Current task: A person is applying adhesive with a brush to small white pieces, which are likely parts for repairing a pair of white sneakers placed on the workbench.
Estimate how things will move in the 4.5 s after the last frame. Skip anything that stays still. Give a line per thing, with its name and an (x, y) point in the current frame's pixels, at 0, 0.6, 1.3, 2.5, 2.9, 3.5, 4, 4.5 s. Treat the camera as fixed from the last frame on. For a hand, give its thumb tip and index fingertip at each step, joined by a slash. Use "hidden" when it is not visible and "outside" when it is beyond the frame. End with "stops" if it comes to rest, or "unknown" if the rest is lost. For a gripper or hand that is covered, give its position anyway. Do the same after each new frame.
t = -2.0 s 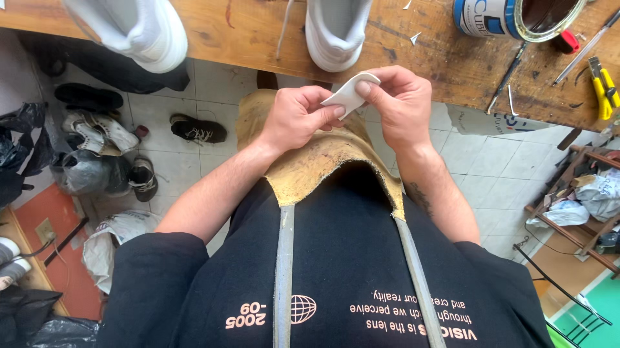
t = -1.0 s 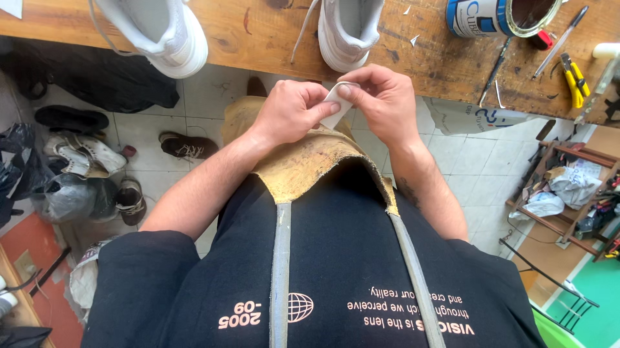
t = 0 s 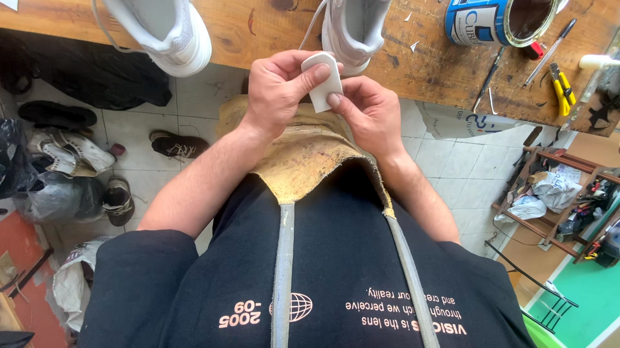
white rounded padded piece: (323, 81) (338, 67) (303, 90) (404, 13) stops
left hand: (328, 72)/(332, 63) (308, 62)/(314, 36) (252, 53)/outside (201, 84)/(213, 75) outside outside outside (342, 76)/(333, 43)
right hand: (329, 97)/(333, 93) (342, 84)/(346, 75) (295, 139)/(294, 47) (404, 50)/(439, 22) (407, 91)/(426, 72) (415, 99)/(433, 83) (412, 109)/(428, 96) (362, 96)/(370, 64)

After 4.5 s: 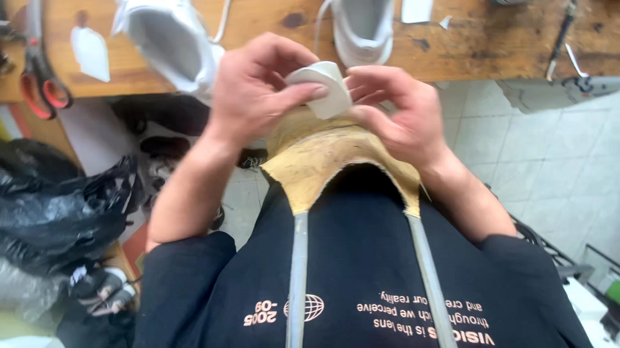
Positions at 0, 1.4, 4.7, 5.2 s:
white rounded patch: (318, 85) (474, 62) (454, 45) (451, 44)
white rounded patch: (330, 102) hidden (494, 42) (494, 42)
left hand: (327, 91)/(312, 63) (460, 66)/(454, 62) (449, 72)/(449, 67) (446, 70)/(446, 64)
right hand: (360, 103)/(360, 70) (473, 71)/(474, 74) unknown

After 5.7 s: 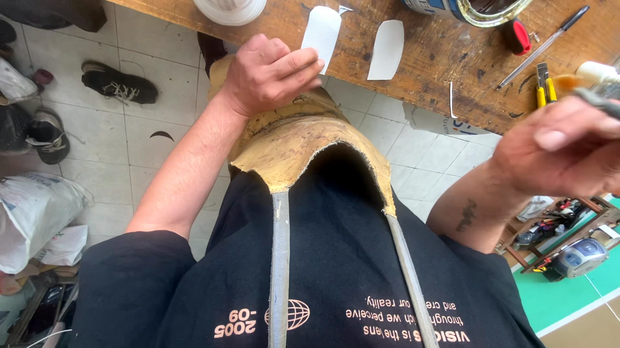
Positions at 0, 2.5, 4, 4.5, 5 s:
white rounded patch: (321, 38) (346, 47) (314, 39) stops
thin dark-handled glue brush: (596, 100) (551, 125) (334, 55) (340, 54) (343, 43)
left hand: (320, 74)/(322, 65) outside (291, 88)/(317, 60) stops
right hand: (619, 150)/(591, 138) (580, 146)/(573, 133) (338, 64)/(338, 56) (342, 57)/(341, 51) (344, 49)/(340, 44)

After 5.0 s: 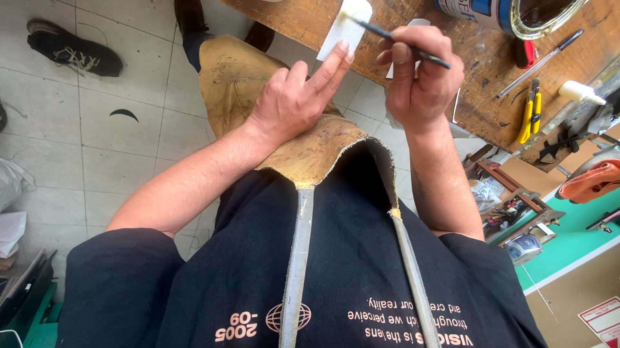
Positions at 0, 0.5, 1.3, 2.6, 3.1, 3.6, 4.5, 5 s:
thin dark-handled glue brush: (397, 41) (411, 32) (403, 32) hidden hidden (431, 66) (411, 35) (416, 41)
right hand: (399, 47)/(392, 41) (418, 44)/(413, 31) (414, 42)/(407, 33) (599, 11)/(597, 34) unknown

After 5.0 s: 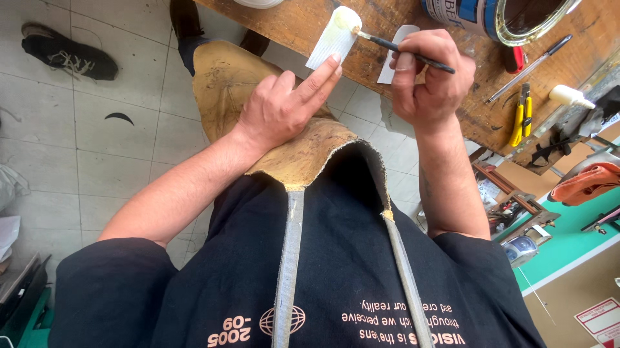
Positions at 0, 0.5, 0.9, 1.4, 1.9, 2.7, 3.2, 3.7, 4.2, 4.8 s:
thin dark-handled glue brush: (403, 51) (374, 53) (386, 40) (383, 43) (394, 42) (401, 60) (399, 62) (400, 56) (395, 57) (411, 61)
right hand: (408, 48)/(401, 48) (382, 48)/(377, 48) (387, 46)/(382, 43) (391, 47)/(385, 44) (400, 43)/(393, 40) (406, 58)/(399, 57) (400, 61)/(397, 57) (399, 60)/(397, 54) (395, 62)/(390, 56) (411, 61)/(406, 59)

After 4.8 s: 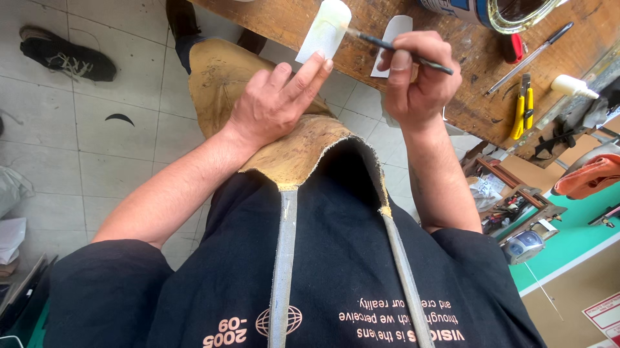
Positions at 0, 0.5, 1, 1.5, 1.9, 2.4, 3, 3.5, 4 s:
white rounded patch: (325, 33) (323, 32) (323, 32) (329, 30) (337, 30) (334, 26) (330, 24) stops
thin dark-handled glue brush: (400, 52) (373, 47) (381, 34) (504, 97) (524, 113) (544, 129) (563, 145) (367, 54) (381, 42)
left hand: (296, 82)/(327, 64) (292, 84)/(327, 63) (292, 84)/(326, 64) (291, 81)/(329, 64) (295, 89)/(327, 75) (290, 83)/(320, 69) (279, 80)/(315, 68) stops
right hand: (401, 53)/(395, 51) (386, 42)/(380, 40) (384, 35)/(378, 31) (522, 99)/(507, 89) outside/(606, 31) (617, 17)/(592, 38) (594, 179)/(560, 174) (380, 61)/(378, 53) (386, 53)/(384, 48)

